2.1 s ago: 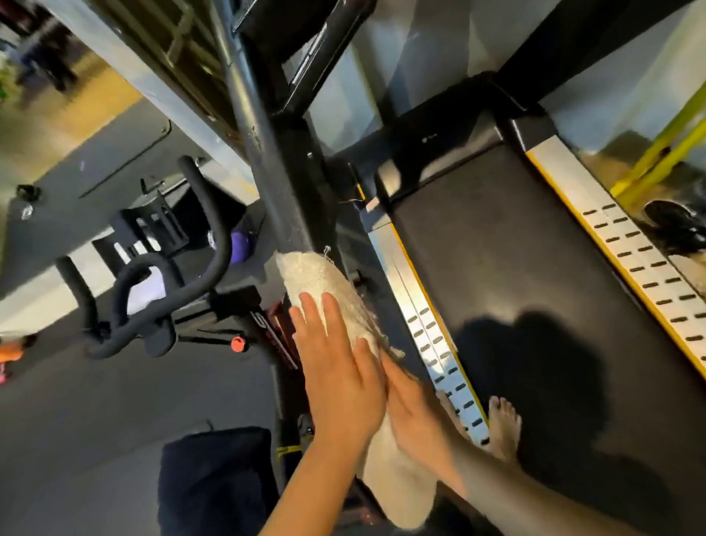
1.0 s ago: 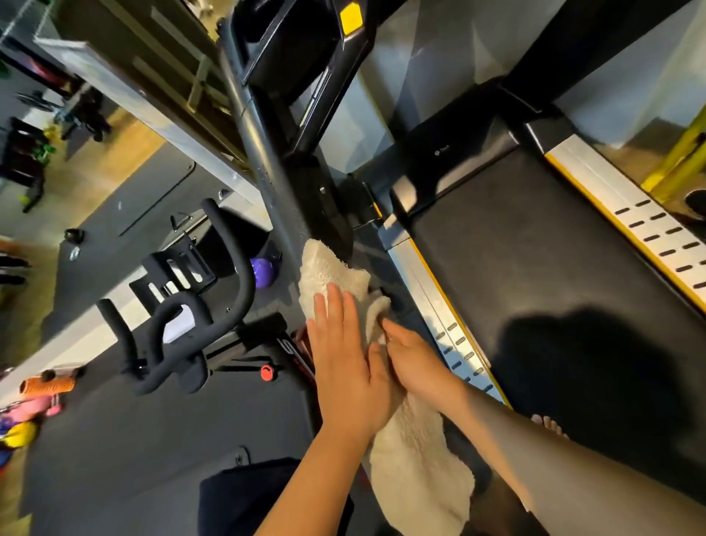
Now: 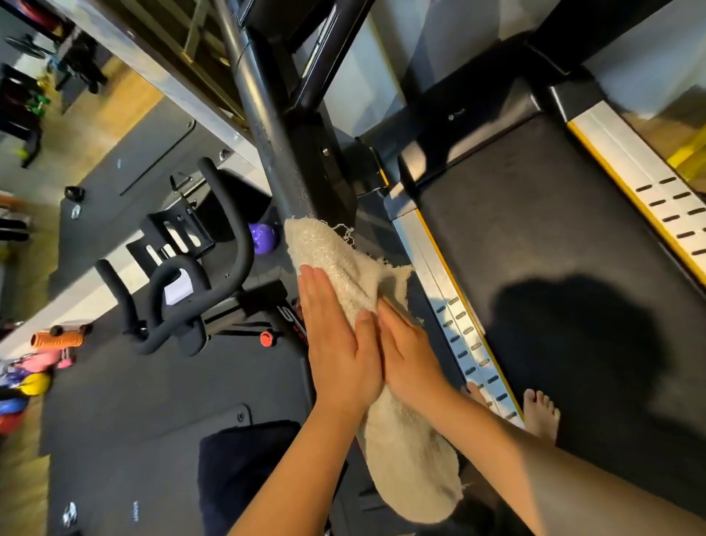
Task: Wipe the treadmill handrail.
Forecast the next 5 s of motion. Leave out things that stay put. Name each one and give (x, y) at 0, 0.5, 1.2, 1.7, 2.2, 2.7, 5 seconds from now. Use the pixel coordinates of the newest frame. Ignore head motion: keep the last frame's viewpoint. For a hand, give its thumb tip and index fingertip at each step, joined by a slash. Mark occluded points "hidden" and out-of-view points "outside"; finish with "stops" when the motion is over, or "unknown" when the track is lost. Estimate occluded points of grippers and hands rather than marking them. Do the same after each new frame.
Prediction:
off-white cleaning cloth: (383, 392) (377, 384) (375, 384) (369, 395) (383, 383) (364, 382) (333, 315)
left hand: (358, 310)/(312, 266) (343, 300)/(305, 271) (344, 300)/(318, 261) (321, 301)/(300, 269) (349, 300)/(332, 259) (333, 294)/(307, 258) (355, 277)/(360, 244)
right hand: (372, 316)/(369, 283) (357, 296)/(355, 262) (361, 306)/(357, 271) (343, 305)/(332, 263) (367, 296)/(352, 291) (355, 313)/(342, 280) unknown

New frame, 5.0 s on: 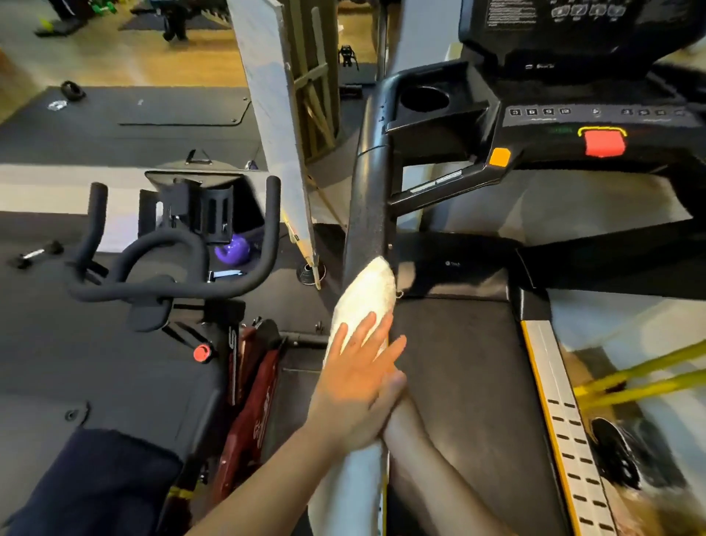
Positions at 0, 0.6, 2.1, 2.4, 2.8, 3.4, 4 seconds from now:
off-white cleaning cloth: (355, 387) (363, 457) (362, 454) (348, 437) (357, 466) (345, 439) (357, 428)
left hand: (399, 369)/(404, 341) (350, 391)/(344, 348) (330, 384)/(334, 366) (315, 393)/(333, 373) (330, 423)/(323, 393) (365, 424)/(325, 385) (334, 378)/(332, 357)

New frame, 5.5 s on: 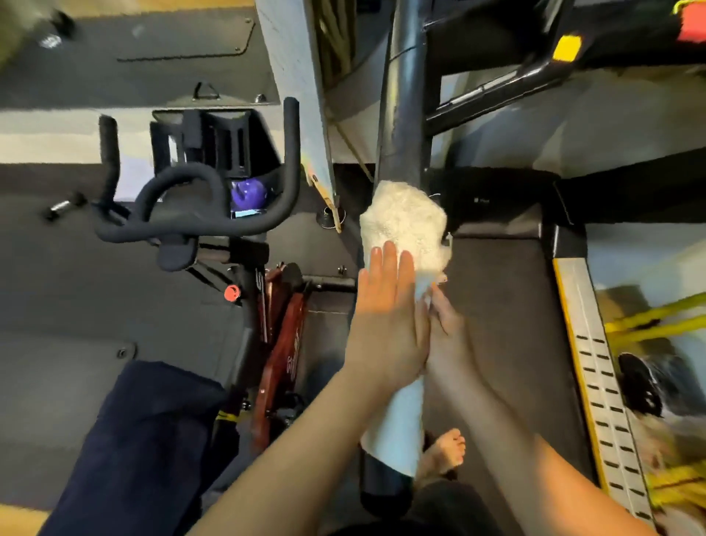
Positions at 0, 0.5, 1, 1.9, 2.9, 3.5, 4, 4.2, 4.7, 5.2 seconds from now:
off-white cleaning cloth: (404, 326) (413, 340) (417, 362) (403, 324) (418, 324) (417, 300) (414, 295) (412, 294) (403, 304) (404, 313)
left hand: (419, 299)/(401, 255) (420, 285)/(425, 239) (428, 329)/(436, 296) (398, 251)/(387, 219) (422, 253)/(417, 209) (425, 231)/(427, 196) (416, 233)/(424, 196) (417, 233)/(423, 197) (414, 234)/(421, 199) (397, 249)/(393, 213)
right hand: (420, 304)/(407, 294) (424, 304)/(418, 285) (423, 328)/(419, 305) (420, 281)/(430, 255) (433, 280)/(435, 257) (436, 252)/(442, 227) (433, 248)/(431, 226) (434, 242)/(430, 228) (427, 253)/(426, 234) (422, 258)/(424, 231)

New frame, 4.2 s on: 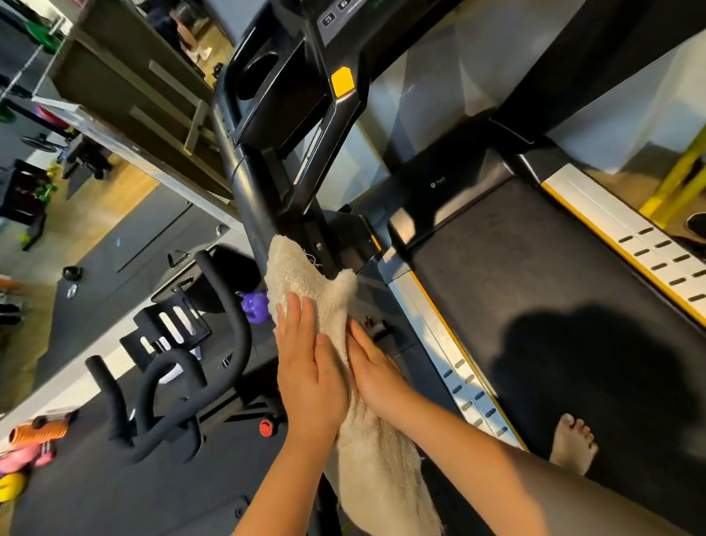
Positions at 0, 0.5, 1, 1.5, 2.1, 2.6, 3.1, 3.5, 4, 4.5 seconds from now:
off-white cleaning cloth: (351, 392) (350, 406) (353, 419) (357, 432) (360, 451) (349, 424) (367, 443) (364, 440) (359, 453) (366, 483)
left hand: (314, 337)/(302, 298) (313, 339)/(304, 299) (306, 364)/(287, 330) (319, 372)/(295, 335) (312, 367)/(290, 333) (327, 366)/(308, 334) (331, 375)/(316, 328) (339, 361)/(335, 318) (352, 401)/(325, 354) (379, 431)/(308, 402)
right hand: (342, 327)/(341, 307) (345, 339)/(341, 314) (335, 356)/(328, 322) (338, 361)/(327, 330) (339, 373)/(317, 343) (322, 381)/(303, 344) (359, 420)/(355, 376) (354, 363)/(345, 344) (357, 370)/(330, 375) (314, 446)/(308, 383)

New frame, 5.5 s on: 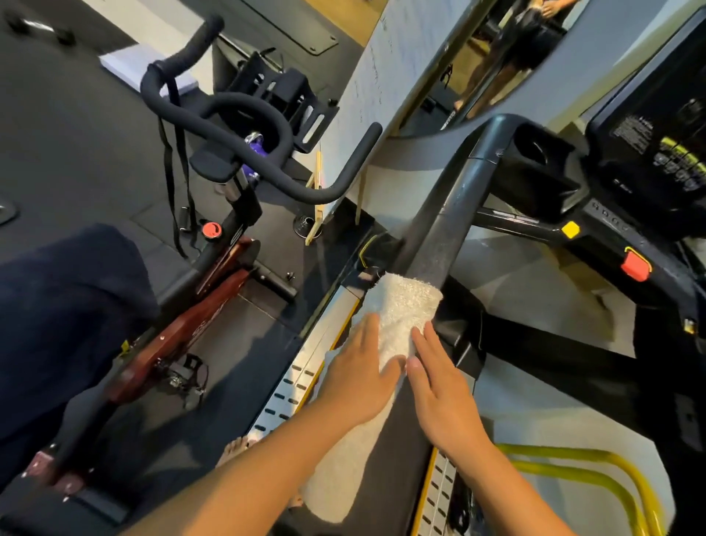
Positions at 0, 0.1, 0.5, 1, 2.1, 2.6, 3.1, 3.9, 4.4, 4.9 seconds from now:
off-white cleaning cloth: (370, 392) (371, 394) (361, 399) (376, 369) (375, 333) (385, 344) (383, 352) (406, 345) (434, 323) (421, 303)
left hand: (399, 351)/(376, 307) (395, 351)/(375, 310) (369, 316)/(374, 305) (365, 305)/(375, 298) unknown
right hand: (410, 359)/(412, 326) (406, 359)/(412, 323) (381, 388)/(363, 354) (390, 320)/(378, 299) (375, 299)/(368, 299) (386, 292)/(382, 269) (419, 306)/(446, 293) (422, 315)/(421, 304) (427, 312)/(444, 297) (433, 274)/(443, 266)

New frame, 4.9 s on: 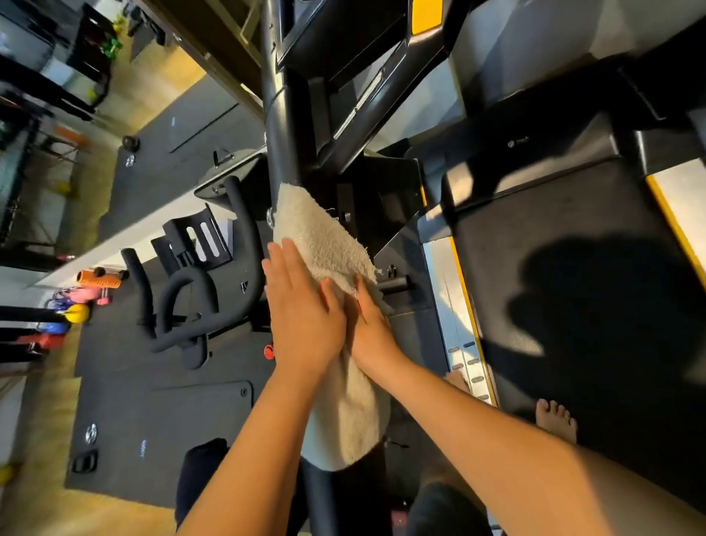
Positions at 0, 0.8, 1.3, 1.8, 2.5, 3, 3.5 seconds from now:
off-white cleaning cloth: (343, 354) (317, 356) (321, 344) (325, 334) (341, 350) (335, 330) (338, 319)
left hand: (323, 279)/(281, 241) (292, 292)/(285, 261) unknown
right hand: (339, 297)/(353, 263) (317, 340)/(313, 292) unknown

